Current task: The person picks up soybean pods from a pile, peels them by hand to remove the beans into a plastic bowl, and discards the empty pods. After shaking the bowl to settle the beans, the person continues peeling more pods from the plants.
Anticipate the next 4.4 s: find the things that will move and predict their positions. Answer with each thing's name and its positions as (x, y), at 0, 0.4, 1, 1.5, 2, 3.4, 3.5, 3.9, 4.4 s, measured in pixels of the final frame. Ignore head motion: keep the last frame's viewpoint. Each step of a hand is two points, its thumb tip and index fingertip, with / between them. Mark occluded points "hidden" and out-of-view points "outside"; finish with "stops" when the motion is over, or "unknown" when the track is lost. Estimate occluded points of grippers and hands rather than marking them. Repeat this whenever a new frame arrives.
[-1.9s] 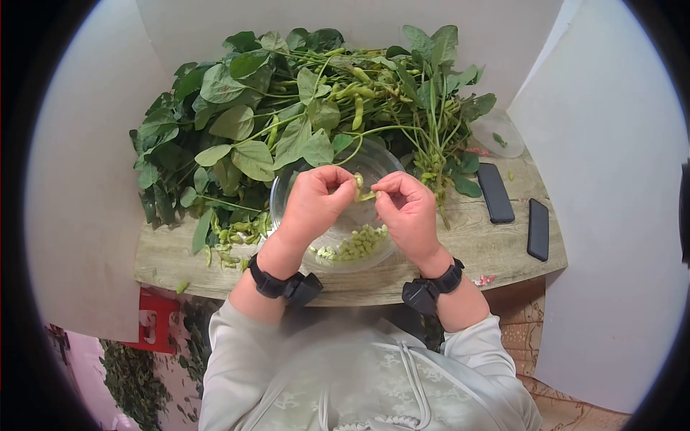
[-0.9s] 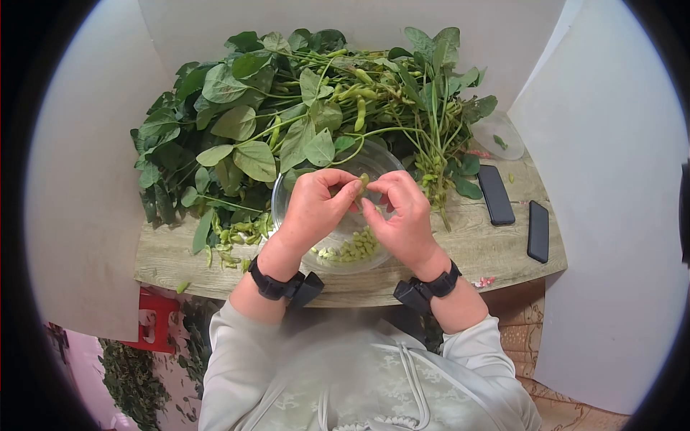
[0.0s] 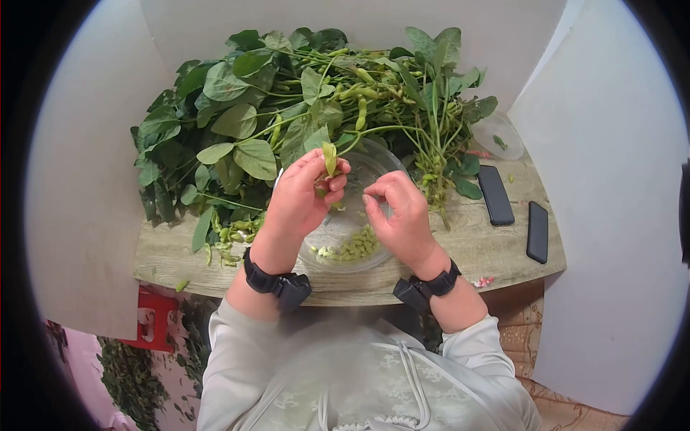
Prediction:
leafy soybean stalk: (436, 147) (436, 147) (436, 147) (436, 147) (441, 152) (472, 147) (471, 146) (465, 144) (455, 143)
green soybean pod: (329, 158) (327, 162) (356, 180) hidden hidden hidden hidden hidden hidden
green soybean pod: (322, 193) (347, 203) (359, 196) hidden hidden hidden hidden hidden hidden
left hand: (324, 153)/(336, 160) (329, 159)/(343, 164) (349, 179)/(348, 176) (203, 198)/(207, 182) (274, 203)/(270, 183) (452, 163)/(450, 140) (452, 169)/(450, 152) (450, 159)/(447, 150) (446, 161)/(439, 157)
right hand: (366, 200)/(371, 193) (356, 217)/(363, 208) (370, 205)/(379, 197) (446, 156)/(452, 156) (432, 170)/(446, 169) (455, 167)/(459, 166) (456, 168)/(460, 167) (449, 167)/(457, 159) (441, 170)/(445, 168)

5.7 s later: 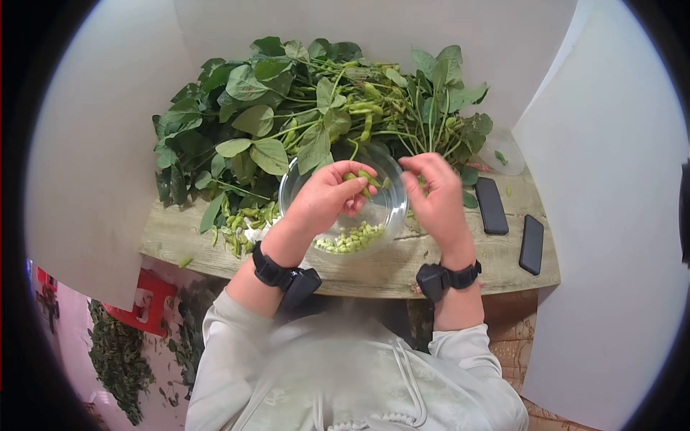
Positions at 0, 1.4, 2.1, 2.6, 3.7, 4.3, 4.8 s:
pile of empty pod shells: (248, 223) (226, 225) (174, 256) (184, 229) (175, 235) stops
green soybean pod: (368, 179) (367, 178) (365, 180) (366, 181) (360, 192) (363, 184) (363, 186)
left hand: (364, 178)/(373, 174) (257, 210)/(260, 192) (202, 215)/(211, 200) (178, 236)/(175, 229) (354, 194)/(356, 188) (356, 185)/(359, 185) (358, 187)/(356, 187)
right hand: (401, 180)/(404, 166) (381, 187)/(385, 182) (379, 189)/(382, 184) (381, 191)/(384, 187) (366, 197)/(369, 193) (373, 189)/(374, 183) (372, 191)/(371, 185)

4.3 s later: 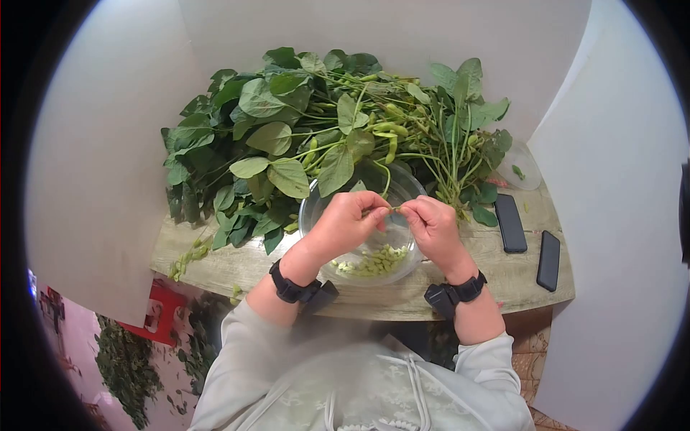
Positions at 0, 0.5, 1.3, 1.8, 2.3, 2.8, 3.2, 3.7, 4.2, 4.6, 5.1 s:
green soybean pod: (392, 209) (392, 210) (399, 205) (386, 190) (386, 205) (387, 207) (391, 207) (394, 209) (393, 200) (395, 207) (387, 197)
left hand: (386, 210)/(388, 210) (387, 212)/(385, 212) (389, 212)/(391, 214) (379, 202)/(383, 202) (385, 219)/(385, 221) (376, 218)/(387, 219) (377, 222)/(383, 225) (380, 224)/(384, 226) (387, 221)/(384, 222) (386, 218)/(379, 222) (381, 212)/(372, 216)
right hand: (403, 214)/(404, 208) (401, 217)/(401, 210) (406, 213)/(411, 209) (390, 223)/(397, 212) (399, 221)/(400, 215) (388, 228)/(395, 224) (390, 229)/(401, 231) (389, 225)/(402, 231) (393, 222)/(404, 229) (389, 224)/(404, 230) (393, 226)/(397, 223)

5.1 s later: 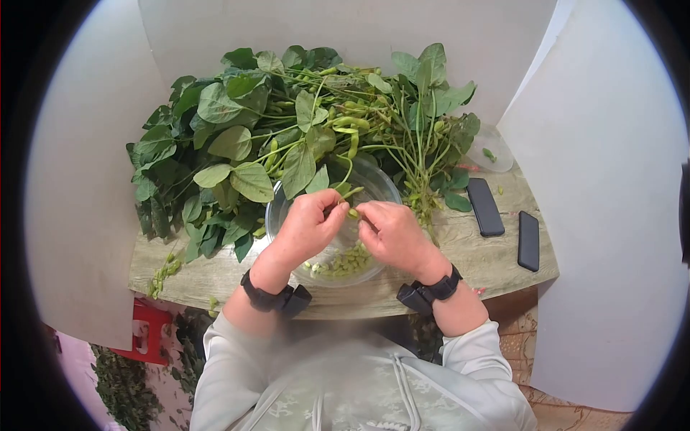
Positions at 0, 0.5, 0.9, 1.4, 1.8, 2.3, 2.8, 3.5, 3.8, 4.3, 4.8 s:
green soybean pod: (351, 193) (353, 194) (355, 197) (363, 209) (357, 209) (348, 211) (342, 217) (346, 217) (300, 190) hidden hidden
left hand: (346, 209)/(338, 214) (343, 205)/(340, 206) (354, 217)/(345, 222) (353, 213)/(354, 213) (348, 211)/(344, 213) (354, 219)/(352, 219) (344, 224)/(344, 224) (345, 224)/(346, 222) (304, 200)/(307, 192) (211, 259)/(207, 267) (245, 199)/(273, 183)
right hand: (359, 223)/(364, 219) (360, 222)/(365, 218) (366, 211)/(368, 191) (368, 216)/(372, 213) (366, 215)/(365, 207) (372, 221)/(361, 206) (364, 233)/(360, 224) (356, 232)/(359, 229) (379, 203)/(383, 196) (415, 171)/(416, 171) (385, 190)/(386, 186)

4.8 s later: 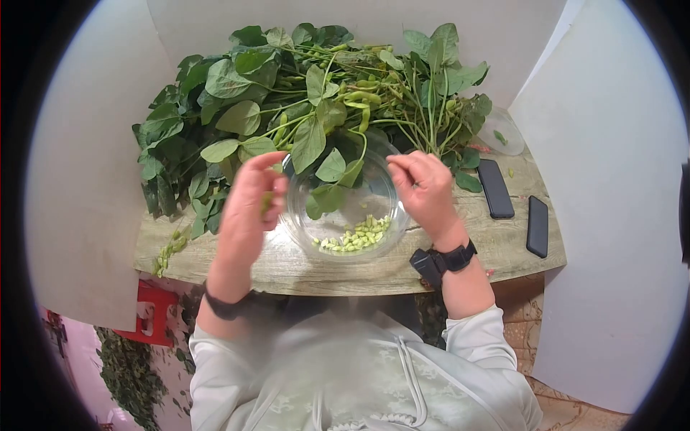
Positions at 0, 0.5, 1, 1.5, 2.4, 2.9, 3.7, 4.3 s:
green soybean pod: (266, 203) (364, 194) (378, 178) (373, 177) (372, 188) (364, 187) stops
left hand: (252, 169)/(281, 154) (363, 149)/(381, 145) (367, 182)/(370, 184) (365, 180)/(361, 180) (354, 190)/(349, 186) (352, 192)/(348, 188) (361, 196)/(356, 189) (355, 188)/(361, 181)
right hand: (395, 164)/(397, 161) (360, 204)/(364, 191) (390, 176)/(392, 171) (377, 184)/(379, 172) (364, 195)/(374, 186) (372, 184)/(373, 188) (375, 188)/(369, 181) (368, 189)/(361, 165)

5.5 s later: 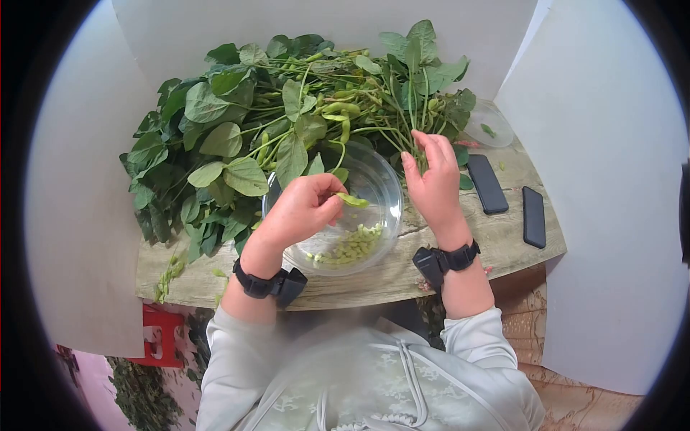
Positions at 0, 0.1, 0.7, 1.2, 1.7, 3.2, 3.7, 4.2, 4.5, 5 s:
leafy soybean stalk: (416, 134) (416, 134) (427, 135) (443, 138) (437, 143) (423, 139) (416, 140) (440, 129) (410, 139) (415, 142)
green soybean pod: (351, 200) (350, 198) (268, 192) (208, 286) (208, 286) (208, 286) (208, 286) (208, 286) hidden hidden
green soybean pod: hidden hidden hidden hidden hidden hidden hidden hidden (320, 147) (280, 133)
left hand: (340, 200)/(343, 202) (337, 197)/(342, 199) (262, 198)/(279, 184) (192, 257)/(188, 250) (262, 263)/(260, 240) (404, 176)/(388, 179) (396, 190)/(382, 193) (411, 207)/(393, 208) (320, 163)/(319, 167) (289, 144)/(285, 150)
right hand: (403, 157)/(416, 133) (406, 160)/(424, 130) (423, 150)/(427, 139) (434, 140)/(437, 138) (429, 142)/(433, 139) (413, 156)/(427, 135) (406, 155)/(417, 137) (426, 144)/(438, 129) (392, 162)/(411, 136) (404, 154)/(432, 121)

